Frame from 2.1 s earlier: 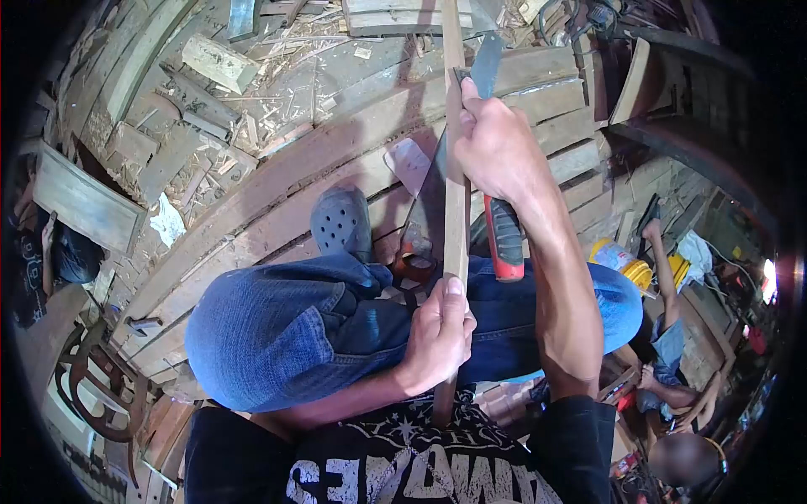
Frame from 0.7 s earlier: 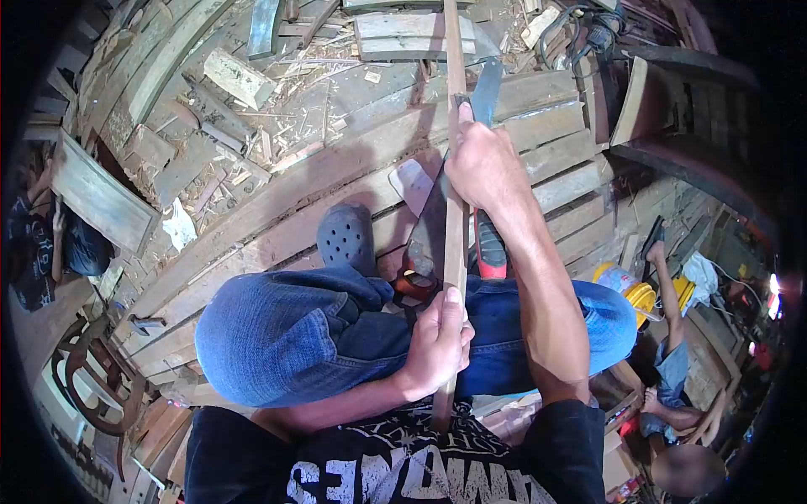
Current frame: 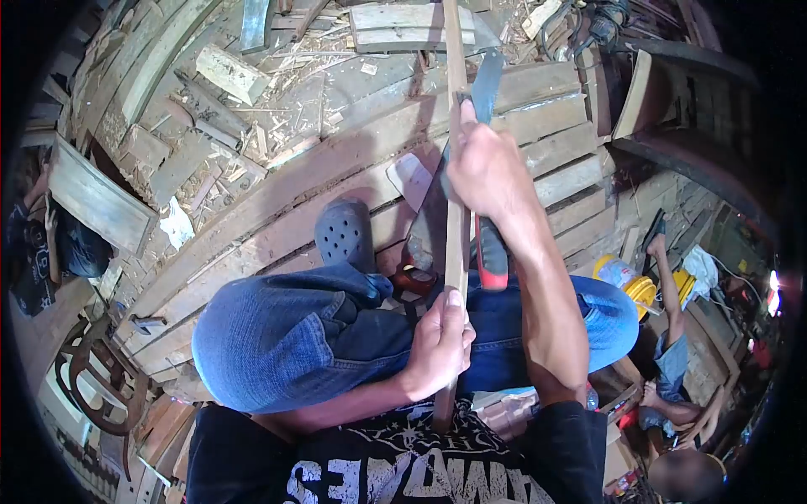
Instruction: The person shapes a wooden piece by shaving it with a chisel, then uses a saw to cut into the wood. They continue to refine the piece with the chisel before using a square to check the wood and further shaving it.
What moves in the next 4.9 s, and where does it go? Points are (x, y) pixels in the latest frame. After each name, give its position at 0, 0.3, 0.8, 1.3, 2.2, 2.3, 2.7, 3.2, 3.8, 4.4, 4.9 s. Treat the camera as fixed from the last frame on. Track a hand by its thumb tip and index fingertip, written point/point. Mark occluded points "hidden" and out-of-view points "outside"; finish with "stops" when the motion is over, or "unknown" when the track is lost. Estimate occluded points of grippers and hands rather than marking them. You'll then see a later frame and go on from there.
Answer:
long narrow wooden strip: (458, 220) (458, 222) (457, 224) (456, 226) (459, 199) (460, 199) (420, 209) (403, 212) (406, 181) (399, 180) (393, 187)
chisel with red and black handle: (483, 202) (484, 203) (481, 197) (484, 192) (489, 165) (490, 164) (459, 160) (421, 160) (440, 158) (427, 159) (415, 139)
left hand: (457, 294)/(467, 317) (457, 294)/(464, 320) (453, 299)/(461, 322) (453, 301)/(460, 326) (452, 298)/(466, 320) (453, 296)/(465, 321) (405, 284)/(418, 325) (400, 295)/(412, 328) (403, 125)/(425, 160) (392, 107)/(414, 150) (409, 125)/(416, 144)
right hand: (468, 148)/(473, 120) (467, 149)/(471, 124) (467, 146)/(470, 115) (465, 136)/(468, 114) (463, 111)/(488, 101) (453, 114)/(472, 113) (419, 109)/(434, 122) (410, 108)/(423, 112) (425, 117)/(437, 100) (413, 116)/(419, 95) (395, 111)/(408, 100)

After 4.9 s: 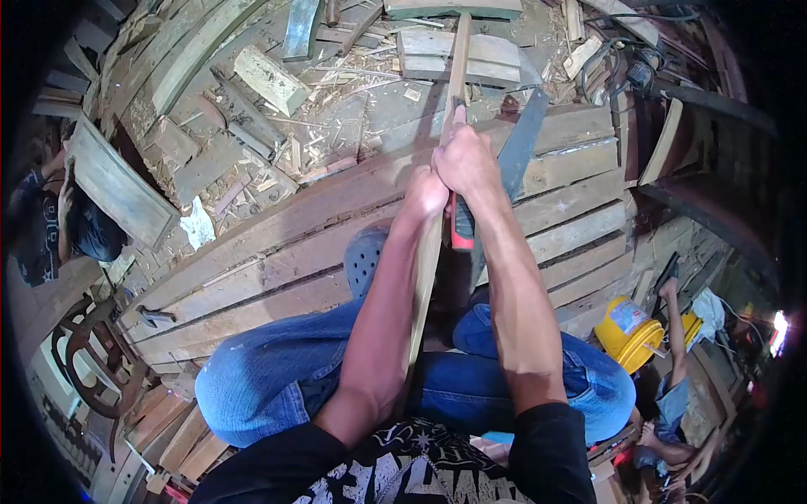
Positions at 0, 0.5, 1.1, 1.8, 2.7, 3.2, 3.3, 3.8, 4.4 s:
long narrow wooden strip: (432, 224) (433, 224) (432, 225) (432, 224) (433, 209) (434, 208) (434, 207) (429, 233) (428, 282)
chisel with red and black handle: (460, 179) (463, 159) (461, 157) (467, 123) (469, 94) (468, 87) (469, 88) (469, 97) (465, 139)
left hand: (455, 163)/(459, 183) (438, 149)/(457, 183) (437, 148)/(457, 180) (439, 148)/(449, 180) (436, 146)/(449, 181) (436, 146)/(447, 180) (435, 146)/(446, 180) (432, 162)/(444, 200) (437, 218)/(445, 255)
right hand: (444, 148)/(457, 137) (454, 124)/(468, 96) (450, 123)/(460, 106) (454, 93)/(463, 77) (455, 71)/(460, 59) (453, 70)/(460, 56) (453, 72)/(458, 58) (451, 77)/(456, 65) (456, 112)/(468, 92)

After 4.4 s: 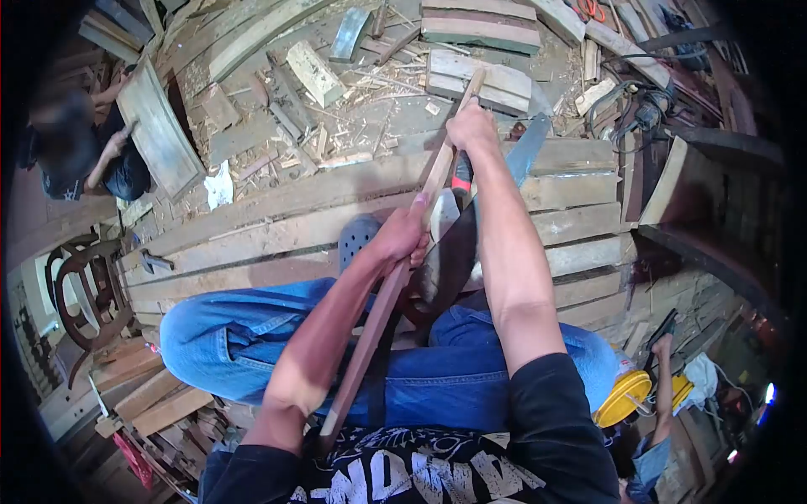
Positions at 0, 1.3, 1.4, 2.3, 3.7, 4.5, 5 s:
long narrow wooden strip: (406, 252) (395, 234) (392, 234) (399, 223) (397, 228) (400, 221) (401, 217)
chisel with red and black handle: (467, 145) (465, 137) (469, 131) (484, 160) (458, 164) (466, 144) (475, 131)
left hand: (423, 195)/(426, 230) (408, 200)/(407, 238) (404, 204)/(405, 241) stops
right hand: (460, 119)/(476, 106) (463, 109)/(480, 99) (464, 105)/(480, 99) (492, 128)/(486, 126) (455, 125)/(468, 119) (462, 116)/(474, 110) (471, 103)/(480, 97)

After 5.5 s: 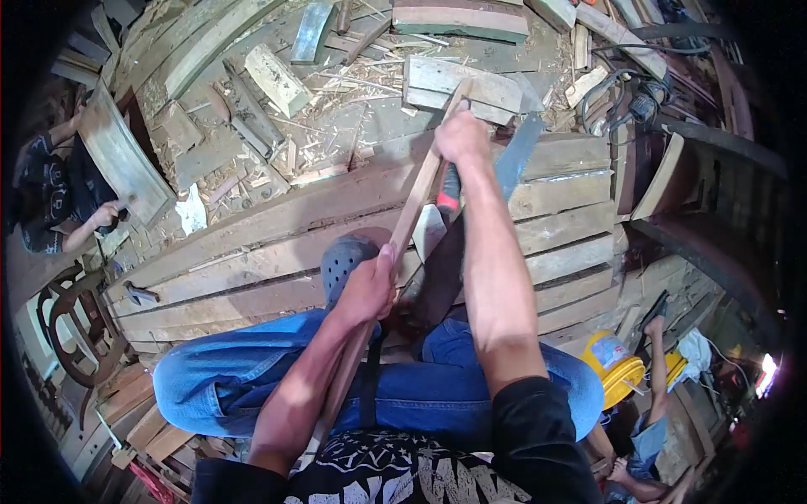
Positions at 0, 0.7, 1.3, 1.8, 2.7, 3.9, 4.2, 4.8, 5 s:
long narrow wooden strip: (388, 262) (388, 255) (390, 251) (392, 255) (448, 260) (524, 442) (510, 426) (515, 429) (521, 420)
chisel with red and black handle: (455, 160) (460, 151) (463, 132) (472, 126) (581, 147) (571, 455) (552, 444) (573, 430) (581, 438)
left hand: (390, 245)/(394, 285) (385, 243)/(392, 282) (386, 238)/(393, 276) (386, 249)/(392, 290) (472, 214)/(482, 236) (668, 324)/(642, 341) (665, 296)/(610, 322) (661, 343)/(665, 229) (652, 333)/(665, 231)
right hand: (448, 128)/(461, 113) (451, 118)/(464, 103) (455, 107)/(460, 98) (463, 99)/(476, 87) (548, 64)/(540, 77) (573, 440)/(652, 386) (546, 431)/(623, 379) (585, 412)/(653, 348) (595, 415)/(672, 361)

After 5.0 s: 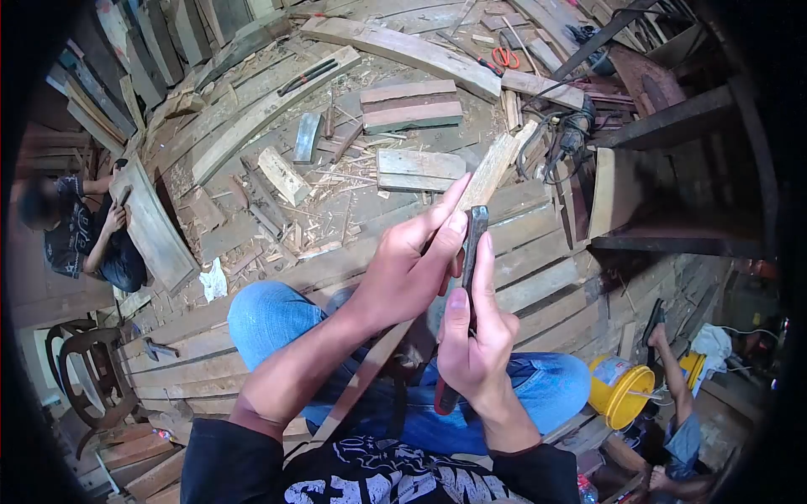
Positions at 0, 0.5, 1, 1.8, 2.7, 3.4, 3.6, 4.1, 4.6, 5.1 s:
long narrow wooden strip: (419, 302) (411, 299) (409, 296) (426, 307) (407, 292) (416, 297) (413, 297) (377, 211) (421, 223) (462, 235)
chisel with red and black handle: (462, 306) (444, 307) (444, 303) (488, 279) (478, 290) (486, 286) (477, 283) (415, 317) (450, 295) (480, 275)
left hand: (461, 222)/(464, 183) (445, 204)/(453, 172) (445, 204)/(452, 173) (470, 261)/(465, 218) (458, 242)/(441, 235) (471, 252)/(445, 243) (463, 236)/(456, 236) (417, 34)/(435, 60) unknown
right hand: (465, 290)/(493, 236) (441, 295)/(463, 246) (442, 291)/(466, 242) (489, 256)/(519, 214) (510, 236)/(483, 249) (554, 242)/(492, 290) (520, 236)/(473, 247) (365, 307)/(372, 298) unknown

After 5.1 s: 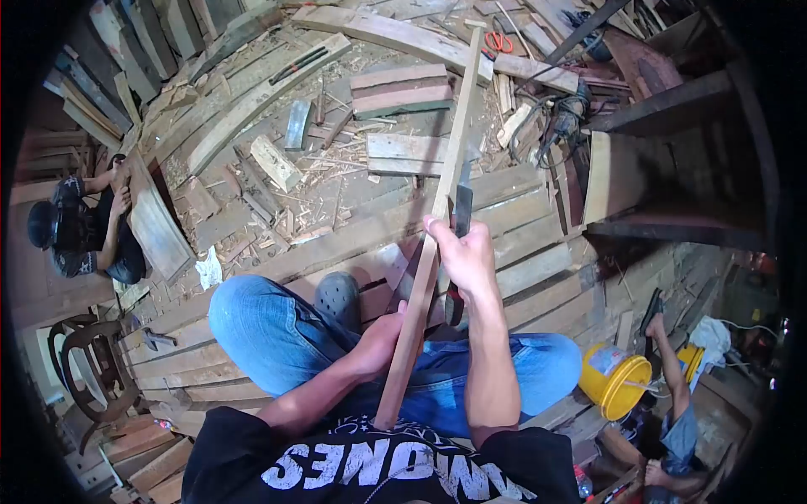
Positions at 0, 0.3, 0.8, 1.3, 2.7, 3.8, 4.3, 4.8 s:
long narrow wooden strip: (440, 214) (437, 242) (419, 205) (414, 231) (433, 252) stops
chisel with red and black handle: (459, 256) (459, 267) (431, 341) (412, 381) (443, 395) (444, 391) (472, 379) (444, 400)
left hand: (390, 296)/(424, 338) (405, 313)/(426, 341) (412, 219)/(435, 244) (409, 226)/(431, 239) (431, 236)/(449, 260) stops
right hand: (430, 221)/(429, 234) (435, 228)/(436, 240) (431, 290)/(427, 301) (401, 396)/(409, 375) (442, 429)/(449, 391) (444, 426)/(444, 388) (463, 410)/(473, 373) (442, 430)/(448, 394)

